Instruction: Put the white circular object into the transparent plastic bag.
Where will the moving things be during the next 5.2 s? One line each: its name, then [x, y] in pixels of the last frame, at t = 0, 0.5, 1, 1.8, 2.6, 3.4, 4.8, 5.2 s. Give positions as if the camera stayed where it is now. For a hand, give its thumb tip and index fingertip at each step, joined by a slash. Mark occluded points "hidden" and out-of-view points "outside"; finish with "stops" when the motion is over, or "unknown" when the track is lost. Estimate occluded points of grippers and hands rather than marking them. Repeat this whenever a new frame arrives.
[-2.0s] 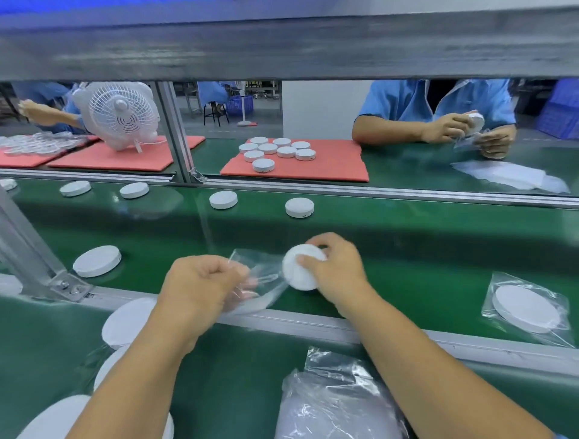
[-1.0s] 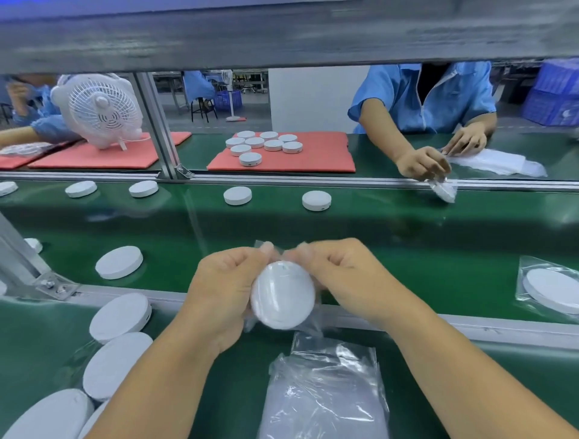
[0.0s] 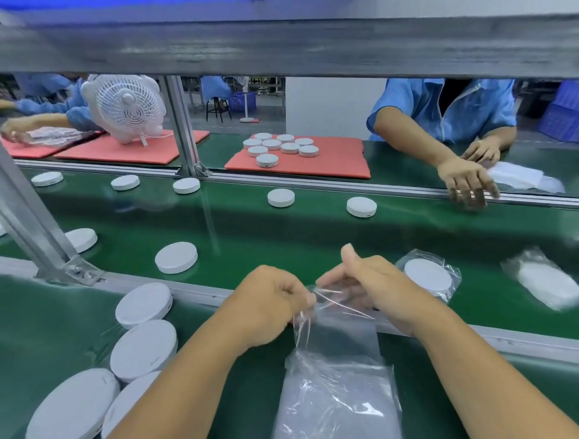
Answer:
white round disc: [144, 304] [144, 304] [183, 283] [276, 228] [395, 274] [530, 286] stops
white round disc: [175, 257] [175, 257] [175, 257] [175, 257] [175, 257] [330, 240] [348, 241] [345, 248]
small clear plastic bag: [335, 326] [115, 234] [90, 251] [209, 253] [397, 273] [531, 286] stops
small clear plastic bag: hidden hidden hidden hidden hidden [288, 298] [304, 288] [314, 308]
left hand: [314, 296]/[308, 312] [144, 236]/[145, 246] [132, 237]/[140, 251] [249, 264]/[248, 248] [340, 366]/[316, 353] [278, 268]/[271, 280] [300, 277]/[293, 282] [306, 296]/[308, 298]
right hand: [336, 248]/[321, 290] [204, 263]/[228, 291] [177, 274]/[189, 260] [293, 214]/[291, 204] [401, 249]/[404, 260] [326, 239]/[340, 226] [333, 241]/[344, 218] [328, 253]/[339, 223]

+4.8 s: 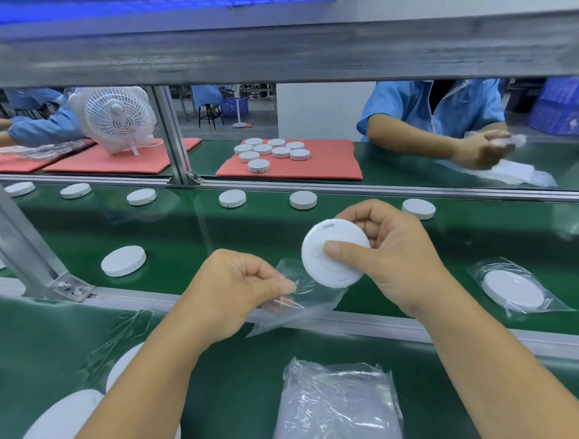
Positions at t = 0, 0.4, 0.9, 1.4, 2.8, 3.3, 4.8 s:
white round disc: [335, 253] [333, 259] [344, 242] [349, 253] outside stops
white round disc: [83, 253] [83, 253] [83, 253] [83, 253] [83, 253] [336, 303] [354, 274]
small clear plastic bag: [299, 297] [311, 318] [310, 294] [310, 301] outside stops
small clear plastic bag: hidden hidden hidden hidden [356, 387] [318, 349] [344, 358]
left hand: [294, 285]/[287, 291] [301, 306]/[303, 307] [296, 288]/[289, 288] [306, 289]/[298, 289] [336, 340]/[335, 361] [307, 291]/[301, 308] [324, 304]/[328, 307]
right hand: [325, 248]/[336, 224] [321, 260]/[331, 229] [331, 238]/[350, 210] [332, 244]/[352, 221] [362, 266]/[381, 280] [332, 295]/[334, 278] [343, 264]/[354, 239]

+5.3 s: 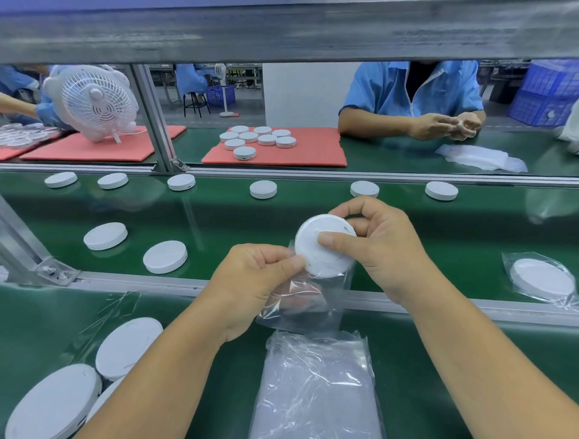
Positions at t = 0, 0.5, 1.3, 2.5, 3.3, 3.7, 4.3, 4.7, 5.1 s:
white round disc: [326, 245] [396, 249] [542, 271] [542, 271] [542, 271] [542, 271] [542, 271] hidden hidden
white round disc: [218, 253] [218, 253] [343, 265] [350, 235] [316, 265] [408, 250] [447, 258] [476, 265] [476, 265]
white round disc: [165, 256] [165, 256] [165, 256] [165, 256] [165, 256] [165, 256] [165, 256] [357, 245] [335, 244]
small clear plastic bag: [306, 291] [396, 253] [537, 270] [537, 270] [537, 270] [537, 270] [537, 270] hidden hidden
small clear plastic bag: hidden hidden [311, 305] [326, 292] [317, 280] [413, 252] [476, 267] stops
small clear plastic bag: hidden hidden hidden hidden hidden hidden [326, 300] [304, 282] [308, 268]
left hand: [304, 261]/[311, 265] [328, 346]/[313, 332] [300, 279]/[296, 295] [303, 273]/[309, 275] [305, 251]/[305, 260] [315, 349]/[318, 352] [306, 278]/[305, 295] [280, 268]/[284, 282] [290, 237]/[301, 264]
right hand: [318, 241]/[330, 222] [410, 232]/[410, 241] [337, 248]/[339, 240] [342, 221]/[352, 214] [317, 256]/[307, 242] [400, 226]/[404, 231] [415, 231]/[432, 223] [344, 244]/[361, 230] [322, 244]/[337, 228]

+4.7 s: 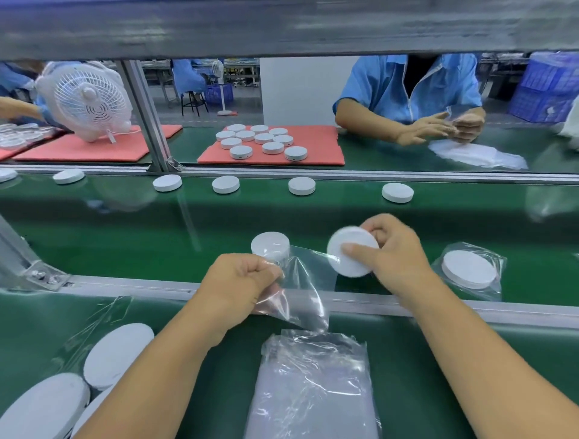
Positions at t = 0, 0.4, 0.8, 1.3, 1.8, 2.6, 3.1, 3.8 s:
white round disc: [352, 251] [330, 253] [349, 227] [332, 245] [322, 250] [487, 267] stops
white round disc: [271, 245] [271, 245] [271, 245] [271, 245] [271, 245] [271, 245] [379, 241] [354, 300]
small clear plastic bag: [297, 288] [300, 275] [293, 283] [314, 300] [301, 290] [483, 264] stops
small clear plastic bag: hidden hidden hidden hidden hidden [329, 354] [312, 297] [293, 277]
left hand: [276, 271]/[279, 286] [284, 240]/[297, 266] [294, 273]/[291, 276] [315, 295]/[311, 290] [305, 267]/[313, 265] [304, 343]/[308, 350] [295, 286]/[291, 293] [299, 275]/[284, 243]
right hand: [341, 245]/[359, 231] [318, 246]/[333, 230] [340, 217]/[359, 203] [319, 244]/[334, 219] [310, 250]/[328, 229] [462, 247]/[480, 237] [364, 270]/[383, 234] [324, 257]/[329, 271]

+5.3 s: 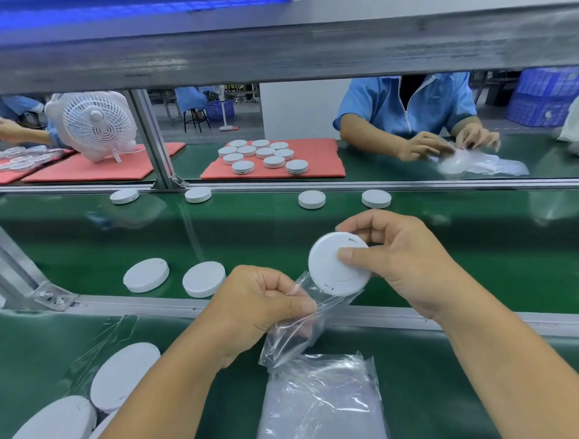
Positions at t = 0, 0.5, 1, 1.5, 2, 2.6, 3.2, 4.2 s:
white round disc: [339, 263] [302, 293] [444, 280] stops
white round disc: [204, 279] [204, 279] [204, 279] [204, 279] [204, 279] [306, 274] [348, 261] [525, 275]
small clear plastic bag: [303, 319] [308, 295] [439, 281] stops
small clear plastic bag: hidden hidden [326, 370] [312, 348] [323, 293] [262, 275] [317, 316] [549, 294]
left hand: [317, 310]/[309, 306] [293, 257]/[306, 270] [316, 358]/[309, 369] [324, 320]/[278, 342] [315, 334]/[299, 313] [259, 261]/[259, 262] [316, 296]/[315, 285] [331, 353]/[304, 354]
right hand: [339, 253]/[338, 234] [310, 273]/[305, 268] [440, 260]/[453, 245] [312, 313]/[313, 317] [348, 253]/[344, 258] [306, 271]/[319, 266] [341, 260]/[353, 235] [455, 266]/[472, 259]

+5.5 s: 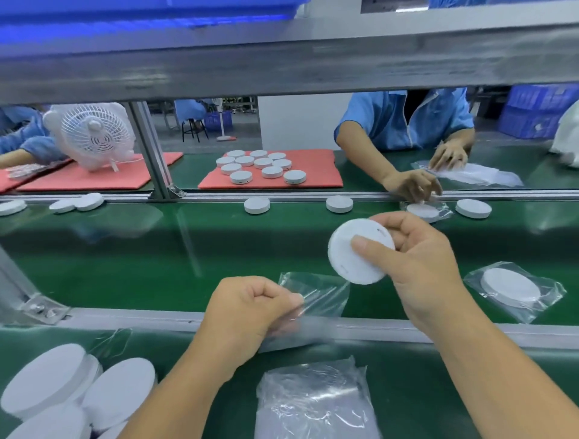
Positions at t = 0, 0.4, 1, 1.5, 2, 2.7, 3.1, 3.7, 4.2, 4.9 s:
white round disc: [361, 251] [352, 269] [315, 317] [369, 324] [436, 333] [436, 333] [436, 333] [436, 333] [436, 333] hidden
white round disc: [119, 393] [119, 393] [119, 393] [119, 393] [119, 393] [116, 397] [322, 325] [358, 388] [334, 406] [313, 275]
small clear plastic bag: [306, 310] [308, 322] [321, 313] [370, 314] [426, 315] stops
small clear plastic bag: hidden hidden hidden [325, 387] [314, 338] [153, 289] [240, 286] [255, 324] [235, 289] [275, 329]
small clear plastic bag: hidden hidden hidden hidden hidden hidden [221, 347] [272, 382] [227, 417] [223, 411]
left hand: [301, 298]/[296, 306] [310, 304]/[308, 304] [298, 265]/[297, 286] [311, 364]/[304, 378] [312, 316]/[311, 332] [136, 275]/[135, 303] [238, 291]/[226, 298] [240, 287]/[234, 313] [216, 261]/[214, 286] [280, 312]/[270, 303]
right hand: [350, 245]/[365, 224] [333, 264]/[350, 240] [328, 271]/[323, 274] [369, 281]/[368, 276] [325, 311]/[332, 308] [92, 390]/[122, 364] [289, 270]/[302, 296] [299, 350]/[315, 374] [267, 371]/[322, 372] [321, 256]/[317, 245]

